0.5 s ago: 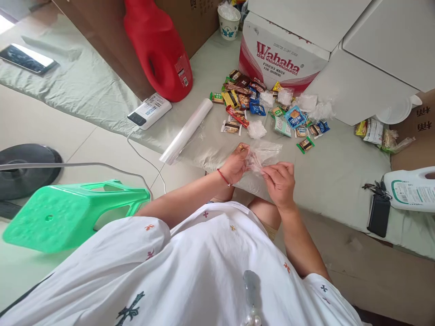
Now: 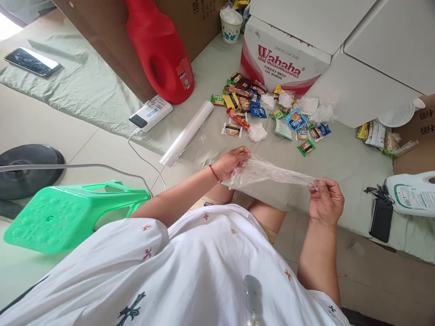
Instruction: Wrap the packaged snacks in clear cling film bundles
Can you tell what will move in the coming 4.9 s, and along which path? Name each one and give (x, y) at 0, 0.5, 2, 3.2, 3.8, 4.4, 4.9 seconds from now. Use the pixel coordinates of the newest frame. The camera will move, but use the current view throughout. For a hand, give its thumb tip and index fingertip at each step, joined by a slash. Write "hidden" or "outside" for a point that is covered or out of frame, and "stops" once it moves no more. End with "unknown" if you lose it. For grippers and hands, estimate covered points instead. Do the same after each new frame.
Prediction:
red snack bar: (239, 120) (239, 120) (239, 120) (252, 82) (264, 171) stops
dark brown snack packet: (244, 83) (244, 83) (244, 83) (244, 83) (244, 83) (244, 83) (264, 87)
left hand: (255, 155)/(247, 156) (253, 149)/(248, 153) (249, 177)/(253, 155) (240, 177)/(250, 156) stops
right hand: (319, 181)/(319, 182) (321, 180)/(311, 185) (313, 178)/(316, 180) (253, 92)/(257, 88) (272, 176)/(269, 168) (253, 87)/(249, 86) (258, 98)/(263, 89)

